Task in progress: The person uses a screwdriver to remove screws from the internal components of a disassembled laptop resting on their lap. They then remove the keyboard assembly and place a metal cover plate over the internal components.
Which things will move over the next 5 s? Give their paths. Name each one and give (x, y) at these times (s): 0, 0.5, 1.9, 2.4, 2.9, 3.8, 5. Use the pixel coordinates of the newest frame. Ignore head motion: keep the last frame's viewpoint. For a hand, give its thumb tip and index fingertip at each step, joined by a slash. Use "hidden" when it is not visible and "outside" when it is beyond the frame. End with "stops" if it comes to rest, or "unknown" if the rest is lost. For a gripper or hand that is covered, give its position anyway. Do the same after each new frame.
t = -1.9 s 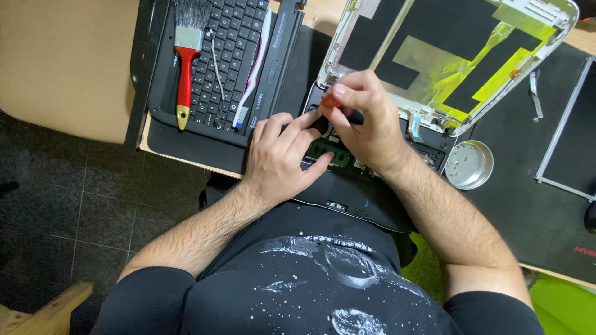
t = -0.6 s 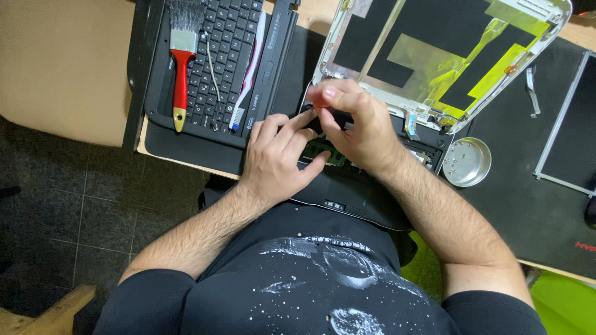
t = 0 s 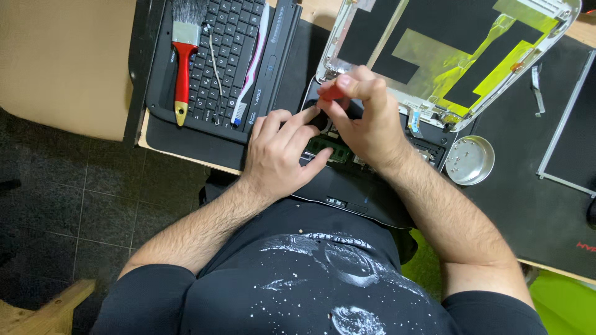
orange-handled screwdriver: (330, 93) (328, 94) (573, 157) (538, 160) (515, 162) (523, 135) hidden
left hand: (331, 146)/(313, 135) (328, 145)/(313, 136) (314, 124)/(314, 122) (293, 141)/(305, 138) (293, 142)/(322, 130) (349, 162)/(356, 140) (308, 163)/(300, 166)
right hand: (320, 95)/(337, 80) (326, 98)/(339, 85) (508, 178)/(523, 170) unknown

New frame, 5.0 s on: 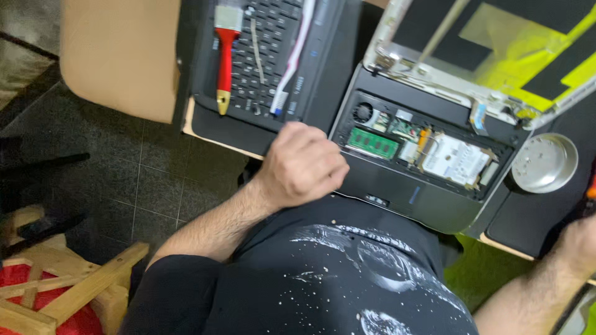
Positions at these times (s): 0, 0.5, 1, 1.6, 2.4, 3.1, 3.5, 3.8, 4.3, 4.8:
red-handled paintbrush: (226, 45) (226, 45) (249, 44) (270, 41) (338, 67) (342, 82) stops
short grey cable: (257, 54) (257, 54) hidden hidden (349, 74) (322, 101) (312, 99) hidden hidden hidden
black screen bezel frame: (264, 51) (264, 51) (264, 51) (264, 51) (264, 51) (264, 51) (264, 51) (264, 51) (278, 48) (276, 46)
left hand: (348, 162)/(339, 165) (283, 107)/(266, 92) (258, 63)/(242, 31) (255, 76)/(260, 44) (335, 85)/(331, 46) (311, 123)/(331, 77) (298, 112)/(325, 77) (281, 99)/(276, 71) (222, 79)/(202, 45) (217, 66)/(194, 38)

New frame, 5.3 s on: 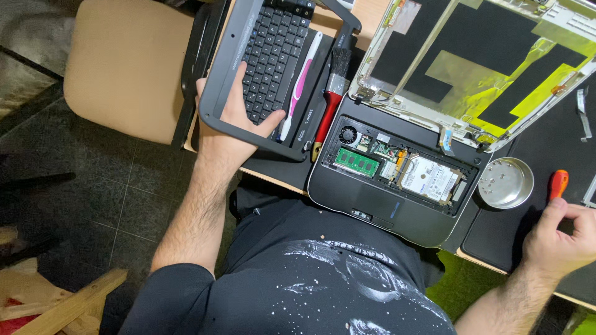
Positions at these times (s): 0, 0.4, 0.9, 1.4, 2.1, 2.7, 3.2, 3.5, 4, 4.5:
laptop keyboard: (272, 63) (265, 56) (268, 54) (198, 49) (253, 51) (266, 63) (275, 73) (281, 78) stops
black screen bezel frame: (277, 65) (275, 61) (277, 61) (280, 63) (280, 77) stops
metal cover plate: hidden hidden hidden hidden hidden (268, 75) (268, 67) (256, 50) (410, 185) (422, 183)
left hand: (282, 115)/(240, 61) (267, 117)/(223, 66) (265, 119)/(221, 78) (193, 90)/(169, 72) (236, 103)/(217, 81) (265, 125)/(236, 85) (267, 121)/(234, 71) (263, 110)/(213, 50) (341, 219)/(366, 153) (343, 165)/(352, 164)
right hand: (563, 198)/(554, 216) (564, 198)/(555, 215) (563, 199)/(553, 217) (563, 199)/(554, 215) (562, 199)/(553, 216) (564, 198)/(555, 214) (562, 196)/(554, 216) (563, 200)/(554, 218) (455, 221)/(557, 199) (466, 195)/(508, 175)

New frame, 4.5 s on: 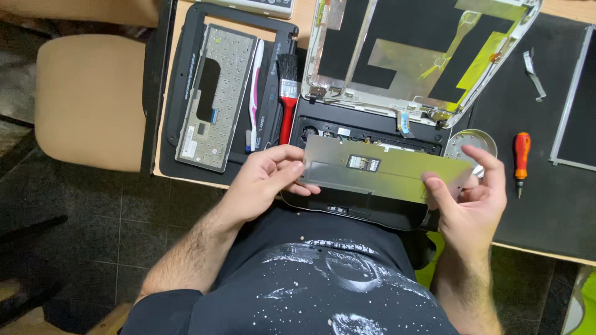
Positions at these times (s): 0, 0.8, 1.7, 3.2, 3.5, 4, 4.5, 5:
metal cover plate: (384, 172) (363, 181) (382, 149) (367, 154) (365, 154) (365, 153) (361, 150) (360, 151)
left hand: (304, 168)/(314, 165) (293, 182)/(292, 163) (308, 144)/(311, 111) (309, 156)/(304, 138) (340, 171)/(338, 149) (339, 172)/(337, 147) (344, 176)/(342, 146) (342, 176)/(341, 147)
right hand: (428, 176)/(464, 150) (411, 210)/(444, 172) (440, 182)/(444, 180) (373, 204)/(381, 174) (371, 204)/(379, 173) (363, 204)/(371, 168) (341, 215)/(357, 160) (340, 218)/(356, 160)

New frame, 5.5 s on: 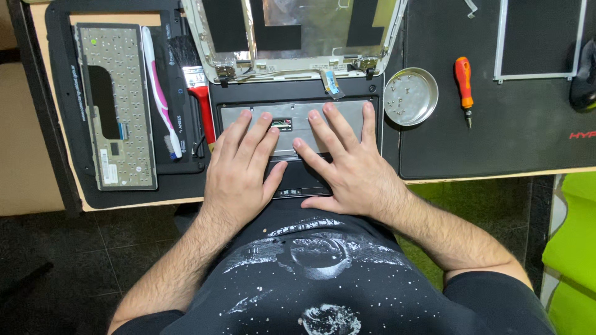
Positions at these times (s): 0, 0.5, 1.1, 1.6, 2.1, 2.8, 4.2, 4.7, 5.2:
left hand: (285, 159)/(276, 130) (277, 157)/(276, 130) (231, 140)/(236, 124) (228, 137)/(233, 123) (224, 139)/(233, 125) (229, 150)/(239, 121) (224, 136)/(234, 124) (223, 143)/(229, 121) (228, 140)/(235, 123)
right hand: (299, 209)/(292, 140) (298, 207)/(293, 139) (298, 207)/(283, 144) (294, 205)/(282, 143) (288, 207)/(269, 146) (296, 204)/(281, 143) (306, 189)/(302, 128) (294, 180)/(294, 126) (290, 181)/(294, 125)

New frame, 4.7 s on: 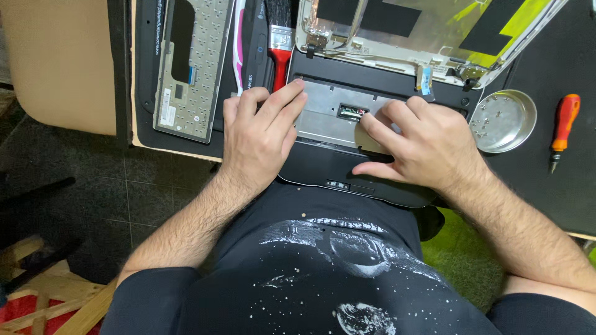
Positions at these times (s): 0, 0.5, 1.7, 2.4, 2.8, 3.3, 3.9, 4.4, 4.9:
left hand: (287, 114)/(302, 94) (293, 113)/(307, 98) (297, 139)/(295, 124) (310, 152)/(304, 128) (342, 163)/(334, 125) (353, 177)/(351, 148) (349, 120)/(346, 111) (356, 109)/(346, 109) (362, 110)/(360, 120)
right hand: (349, 173)/(367, 117) (344, 172)/(367, 116) (418, 185)/(435, 178) (411, 179)/(427, 154) (404, 178)/(428, 143) (408, 167)/(441, 139) (389, 156)/(397, 165) stops

